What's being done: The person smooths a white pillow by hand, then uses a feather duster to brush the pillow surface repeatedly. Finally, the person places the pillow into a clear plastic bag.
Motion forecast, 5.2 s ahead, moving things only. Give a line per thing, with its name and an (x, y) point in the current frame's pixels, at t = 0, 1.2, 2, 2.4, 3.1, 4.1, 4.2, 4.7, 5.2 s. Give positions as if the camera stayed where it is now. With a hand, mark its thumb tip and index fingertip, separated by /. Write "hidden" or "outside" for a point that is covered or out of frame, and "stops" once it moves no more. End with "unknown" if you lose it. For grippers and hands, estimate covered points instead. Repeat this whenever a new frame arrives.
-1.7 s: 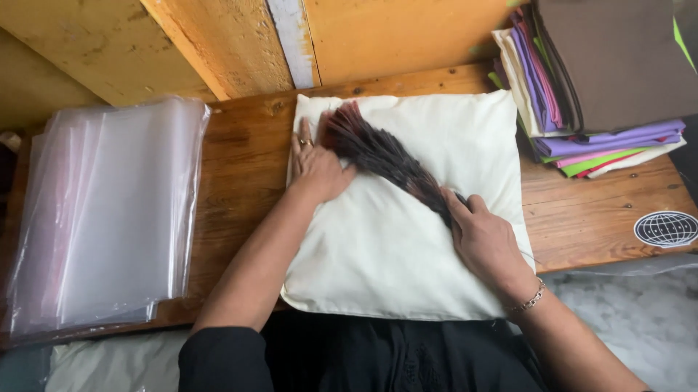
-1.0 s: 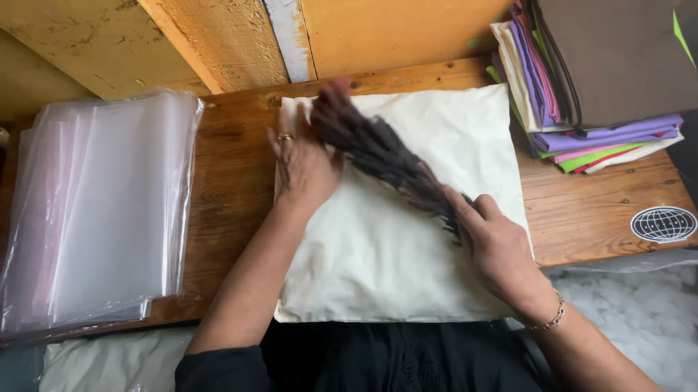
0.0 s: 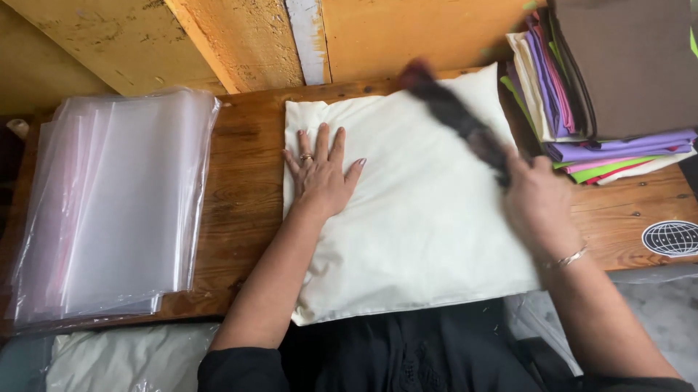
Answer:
white square pillow: (406, 198) (406, 198) (418, 209) (412, 218) (432, 157) (409, 197) stops
dark feather duster: (467, 126) (500, 138) (494, 80) (481, 70) (639, 96) (374, 196) (421, 143) (379, 176) (384, 182)
left hand: (361, 161)/(340, 130) (359, 159)/(338, 129) (348, 155)/(289, 123) (333, 180)/(314, 160) (293, 196)/(299, 195) (398, 236)/(373, 199) (390, 246)/(361, 208) (369, 160)/(345, 125) (367, 167)/(340, 135)
right hand: (514, 186)/(503, 155) (544, 200)/(537, 174) (510, 162)/(521, 156) (485, 143)/(490, 139) (611, 176)/(612, 170) (458, 227)/(425, 197) (491, 190)/(468, 162) (450, 220)/(438, 202) (449, 242)/(443, 207)

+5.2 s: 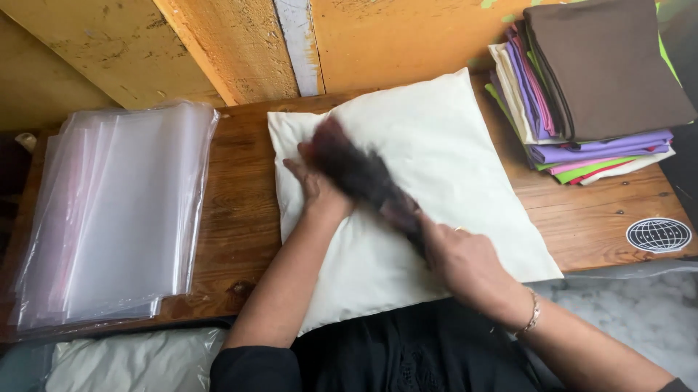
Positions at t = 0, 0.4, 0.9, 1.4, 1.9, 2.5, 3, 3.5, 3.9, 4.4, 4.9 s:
white square pillow: (399, 196) (394, 201) (402, 209) (390, 207) (394, 199) (394, 199) (391, 199) (395, 205) (384, 212) (382, 200) (379, 199)
dark feather duster: (375, 185) (490, 123) (487, 151) (439, 153) (397, 140) (404, 140) (382, 186) (400, 179) (509, 153) (471, 152) (440, 167)
left hand: (359, 171)/(332, 141) (354, 175)/(330, 198) (362, 194)/(322, 164) (361, 173)/(329, 145) (363, 171)/(327, 147) (364, 168)/(325, 145) (367, 164)/(322, 138) (354, 155)/(328, 132) (343, 176)/(289, 152) (372, 189)/(348, 156) (372, 195)/(347, 162)
right hand: (438, 241)/(432, 208) (503, 196)/(508, 184) (514, 210)/(516, 190) (483, 220)/(476, 187) (443, 193)/(433, 165) (447, 197)/(439, 168) (453, 249)/(429, 210) (461, 243)/(451, 206) (524, 212)/(528, 185) (497, 220)/(496, 197) (470, 241)/(474, 212)

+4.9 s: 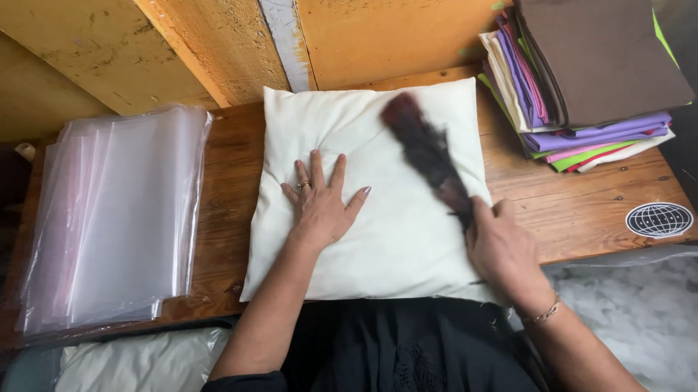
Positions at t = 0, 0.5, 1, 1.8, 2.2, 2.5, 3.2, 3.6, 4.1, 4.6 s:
white square pillow: (373, 196) (352, 188) (370, 191) (356, 187) (356, 187) (356, 187) (356, 187) (356, 187) (369, 195) (374, 208)
dark feather duster: (434, 161) (389, 98) (405, 165) (474, 115) (331, 191) (441, 108) (465, 115) (338, 170) (438, 158) (395, 180)
left hand: (366, 192)/(341, 160) (353, 206)/(322, 183) (389, 221)/(359, 177) (373, 224)/(327, 168) (360, 232)/(308, 169) (367, 222)/(323, 166) (364, 226)/(318, 167) (370, 236)/(322, 170) (360, 237)/(353, 185) (381, 214)/(345, 203)
right hand: (467, 234)/(470, 205) (457, 161)/(443, 136) (458, 224)/(447, 191) (487, 166)/(484, 147) (392, 227)/(378, 201) (473, 153)/(473, 146) (474, 166)/(481, 161) (397, 198)/(392, 188) (465, 201)/(474, 190) (472, 195)/(449, 180)

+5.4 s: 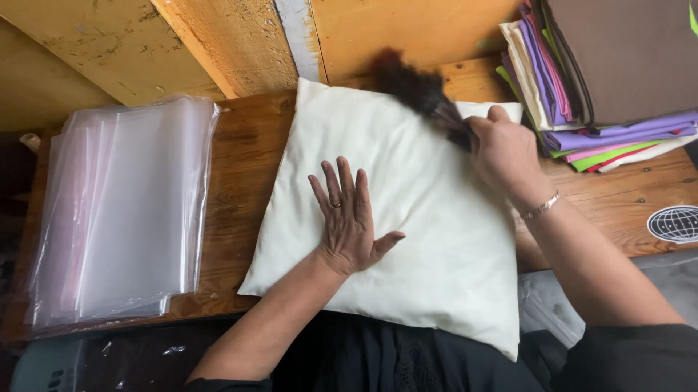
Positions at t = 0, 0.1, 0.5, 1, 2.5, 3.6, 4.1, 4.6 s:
white square pillow: (393, 213) (393, 213) (393, 213) (393, 213) (388, 216) (379, 195) (390, 200) (386, 196)
dark feather duster: (432, 102) (370, 128) (374, 107) (365, 118) (466, 148) (439, 138) (433, 117) (405, 126)
left hand: (407, 237)/(358, 169) (406, 246)/(357, 174) (399, 243)/(352, 171) (395, 240)/(347, 170) (393, 208)/(361, 169) (394, 202)/(357, 163) (389, 191)/(346, 146) (372, 204)/(322, 144)
right hand: (470, 143)/(467, 130) (430, 172)/(428, 160) (414, 131)/(413, 125) (412, 140)/(406, 134) (471, 201)/(487, 182) (473, 213)/(469, 174) (469, 164)/(460, 140) (445, 169)/(439, 152)

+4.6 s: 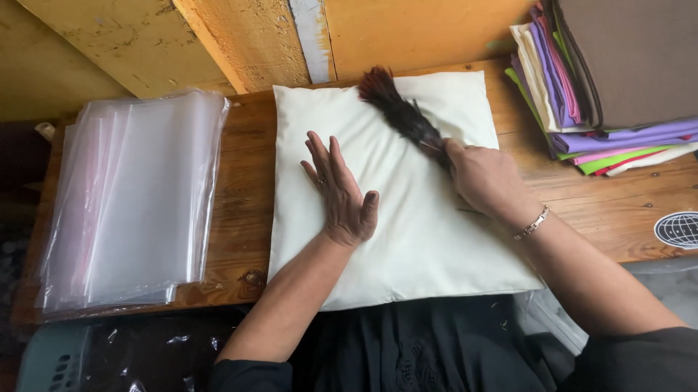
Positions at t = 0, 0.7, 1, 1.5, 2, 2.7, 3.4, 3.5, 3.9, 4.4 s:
white square pillow: (393, 192) (392, 202) (402, 205) (408, 202) (408, 196) (422, 209) (375, 184) (376, 183) (377, 182) (411, 202)
dark feather duster: (412, 124) (397, 158) (463, 126) (459, 122) (468, 116) (435, 154) (391, 193) (381, 196) (452, 132) (473, 120)
left hand: (378, 198)/(331, 139) (360, 194)/(341, 165) (361, 159)/(337, 134) (373, 160)/(346, 133) (365, 166)/(331, 164) (365, 184)/(343, 174) (365, 181)/(319, 155) (379, 188)/(353, 147) (391, 196)/(372, 160) (418, 214)/(402, 171)
right hand: (451, 168)/(446, 151) (453, 204)/(439, 178) (489, 188)/(482, 164) (481, 177)/(476, 153) (487, 165)/(483, 142) (477, 213)/(474, 178) (454, 259)/(444, 214) (461, 255)/(434, 214) (482, 203)/(474, 170) (503, 169)/(499, 146)

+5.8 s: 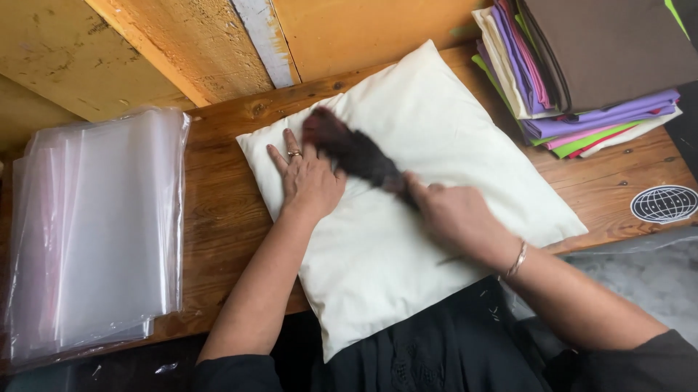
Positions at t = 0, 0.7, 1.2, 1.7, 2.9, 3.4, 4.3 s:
white square pillow: (397, 198) (385, 197) (378, 217) (344, 203) (377, 215) (383, 214) (386, 217)
dark feather duster: (366, 159) (462, 114) (390, 178) (412, 127) (400, 115) (467, 110) (447, 131)
left hand: (345, 159)/(325, 131) (333, 173)/(295, 166) (356, 199)/(335, 171) (343, 184)/(304, 155) (385, 202)/(370, 166) (386, 195)/(354, 148) (369, 212)/(336, 166)
right hand: (432, 203)/(413, 173) (495, 171)/(490, 147) (453, 219)/(441, 192) (459, 211)/(452, 169) (446, 186)/(436, 149) (488, 160)/(487, 138) (464, 192)/(477, 175)

